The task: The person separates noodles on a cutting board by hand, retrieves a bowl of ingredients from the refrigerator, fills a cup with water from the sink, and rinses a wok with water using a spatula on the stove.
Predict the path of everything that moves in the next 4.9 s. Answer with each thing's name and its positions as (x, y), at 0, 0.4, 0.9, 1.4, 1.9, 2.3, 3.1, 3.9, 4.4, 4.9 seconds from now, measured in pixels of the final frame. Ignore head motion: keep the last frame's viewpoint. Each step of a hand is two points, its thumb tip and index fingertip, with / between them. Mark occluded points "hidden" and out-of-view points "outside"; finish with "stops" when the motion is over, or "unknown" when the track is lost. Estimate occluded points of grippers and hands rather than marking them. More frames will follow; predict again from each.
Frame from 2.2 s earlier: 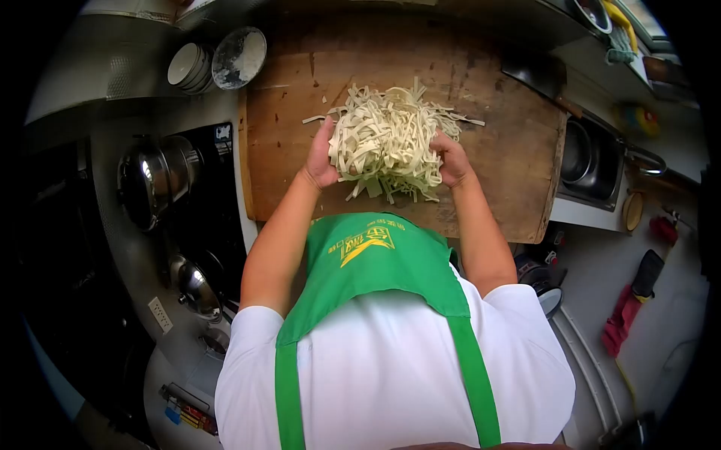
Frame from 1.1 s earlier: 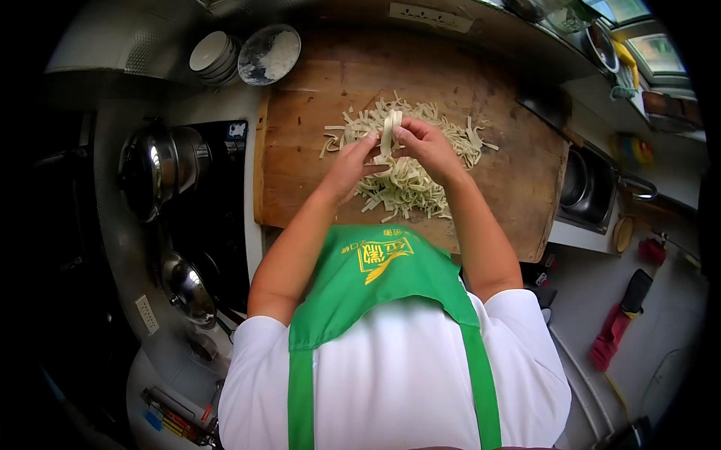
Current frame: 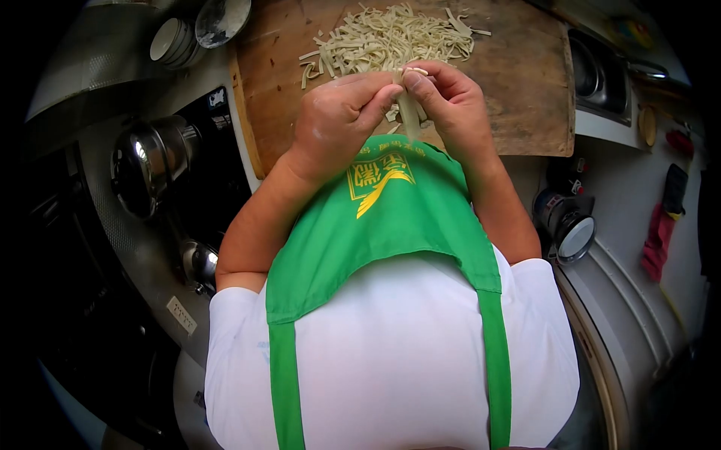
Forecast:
pile of flat cut noodles: (392, 47) (392, 54) (396, 57) (383, 35) (384, 39) (384, 57) (389, 54) (378, 42) (381, 48) (374, 53)
left hand: (395, 89)/(397, 79) (367, 58)/(380, 58) (333, 37)/(359, 36) (380, 70)/(380, 64) (342, 53)/(357, 60) (329, 60)/(342, 66) (338, 85)/(349, 89) (362, 67)/(386, 73) (383, 89)/(391, 91) (332, 64)/(340, 65)
right hand: (414, 78)/(402, 70) (439, 61)/(421, 62) (465, 39)/(447, 36) (392, 57)/(388, 55) (401, 63)/(397, 63) (414, 58)/(407, 52) (414, 103)/(414, 90) (406, 68)/(393, 65) (401, 86)/(397, 77) (414, 77)/(410, 67)

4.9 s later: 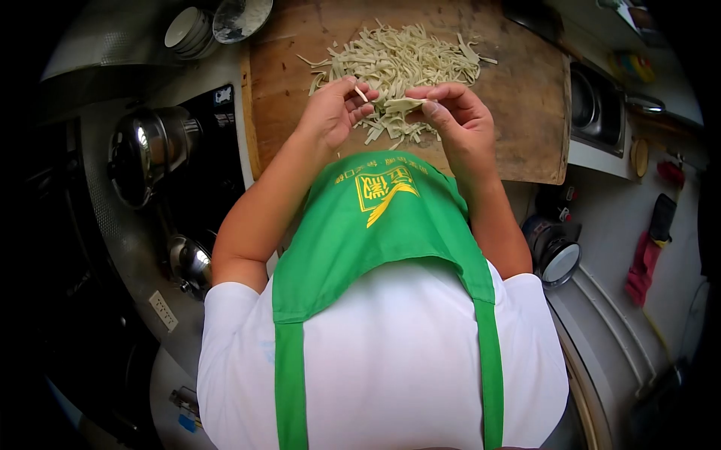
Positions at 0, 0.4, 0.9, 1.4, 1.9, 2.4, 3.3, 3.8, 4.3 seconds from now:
pile of flat cut noodles: (394, 73) (406, 57) (407, 76) (396, 76) (405, 56) (405, 60) (392, 52) (405, 75) (392, 53)
left hand: (349, 78)/(357, 80) (406, 87)/(405, 97) (340, 60)/(348, 68) (342, 88)/(353, 91) (398, 64)/(409, 67) (395, 89)/(392, 83) (419, 92)/(429, 74) (314, 46)/(335, 45) (373, 62)/(390, 67)
right hand: (433, 102)/(430, 93) (414, 93)/(411, 89) (460, 73)/(455, 64) (445, 57)/(447, 52) (417, 81)/(415, 72) (414, 92)/(402, 88) (434, 105)/(432, 87) (473, 71)/(463, 58) (421, 77)/(415, 69)

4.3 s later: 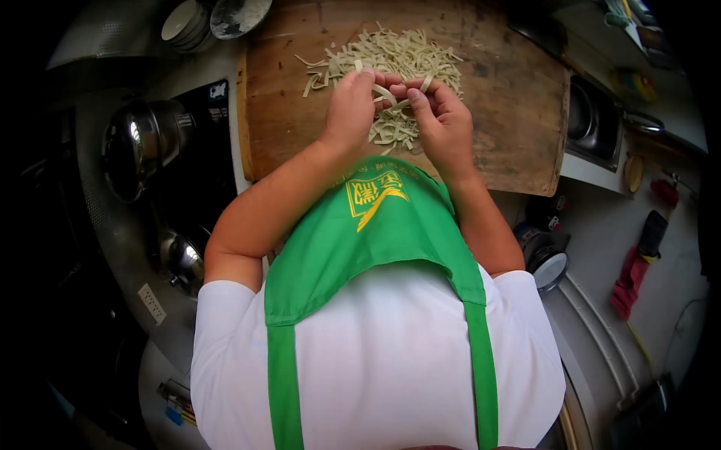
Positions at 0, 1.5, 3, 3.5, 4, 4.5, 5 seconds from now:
pile of flat cut noodles: (389, 63) (377, 72) (365, 71) (380, 79) (372, 77) (369, 73) (367, 79)
left hand: (368, 71)/(386, 77) (348, 55)/(369, 40) (322, 71)/(327, 73) (320, 110)/(323, 111) (333, 90)/(355, 89) (310, 108)/(327, 114) (298, 110)/(300, 108)
right hand: (417, 91)/(411, 82) (425, 66)/(417, 51) (401, 64)/(393, 48) (427, 109)/(427, 105) (406, 105)/(401, 90) (357, 75)/(358, 69) (388, 80)/(384, 74)

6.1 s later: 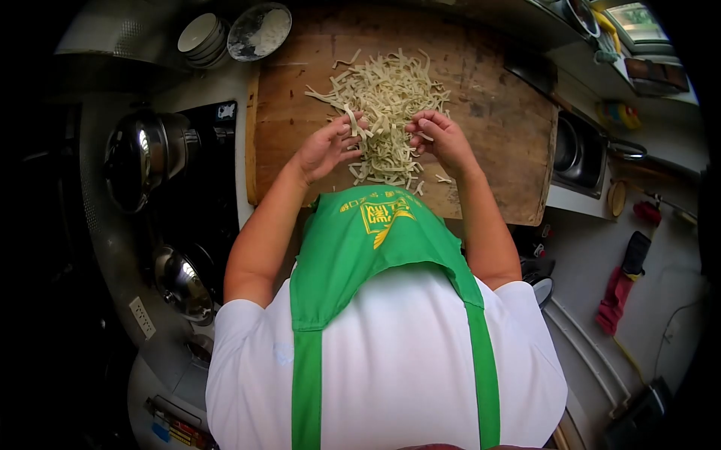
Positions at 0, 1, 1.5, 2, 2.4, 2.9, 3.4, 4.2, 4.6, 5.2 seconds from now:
metal bowl of flour: (259, 32) (259, 32) (259, 32) (259, 32) (259, 32) (259, 32) (259, 32) (259, 32) (247, 35) (254, 256)
left hand: (347, 128)/(359, 117) (329, 159)/(336, 158) (382, 168)/(387, 166) (341, 194)/(346, 196) (322, 186)/(317, 181) (306, 191)/(313, 188) (267, 261)/(270, 257) (266, 246)/(273, 241) (334, 311)/(334, 309) (274, 306)/(275, 293)
right hand: (421, 121)/(414, 120) (446, 160)/(450, 142) (391, 166)/(389, 156) (408, 190)/(402, 186) (376, 181)/(367, 179) (337, 185)/(333, 180) (306, 142)/(312, 133) (384, 51)/(386, 51) (277, 38)/(274, 34) (298, 236)/(287, 230)

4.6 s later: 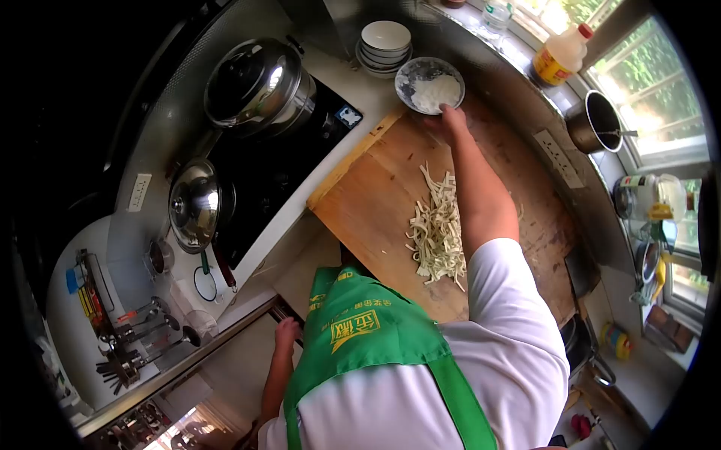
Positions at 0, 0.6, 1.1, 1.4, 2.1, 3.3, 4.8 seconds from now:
metal bowl of flour: (429, 85) (288, 262) (211, 376) (204, 401) (207, 437) outside hidden
left hand: (296, 331)/(297, 329) (266, 298)/(273, 288) (217, 394)/(219, 389) (230, 417)/(229, 413) (263, 431)/(263, 429) outside outside
right hand: (447, 112)/(445, 103) (338, 278)/(333, 265) (218, 377)/(218, 370) (203, 397)/(206, 394) (199, 430)/(202, 430) outside outside

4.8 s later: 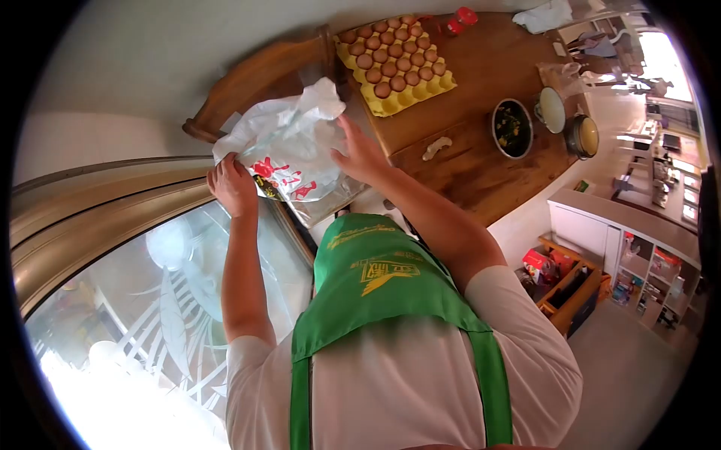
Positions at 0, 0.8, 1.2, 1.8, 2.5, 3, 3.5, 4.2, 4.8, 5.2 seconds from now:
white flour sack with red print: (291, 146) (297, 150) (297, 153) (295, 158) (314, 166) (322, 199) stops
left hand: (235, 162)/(233, 154) (257, 130)/(256, 131) (261, 153)/(258, 132) (265, 134)/(258, 129) (292, 144)/(304, 135) (473, 259)/(471, 258) (507, 312)/(505, 306) (513, 251)/(512, 250) (517, 264)/(517, 263) (506, 330)/(507, 327)
right hand: (334, 149)/(342, 122) (307, 133)/(296, 107) (296, 128)/(292, 110) (300, 138)/(292, 119) (351, 139)/(347, 128) (480, 301)/(475, 295) (495, 379)/(495, 378) (498, 390)/(498, 391) (478, 370)/(463, 374) (423, 386)/(414, 391)

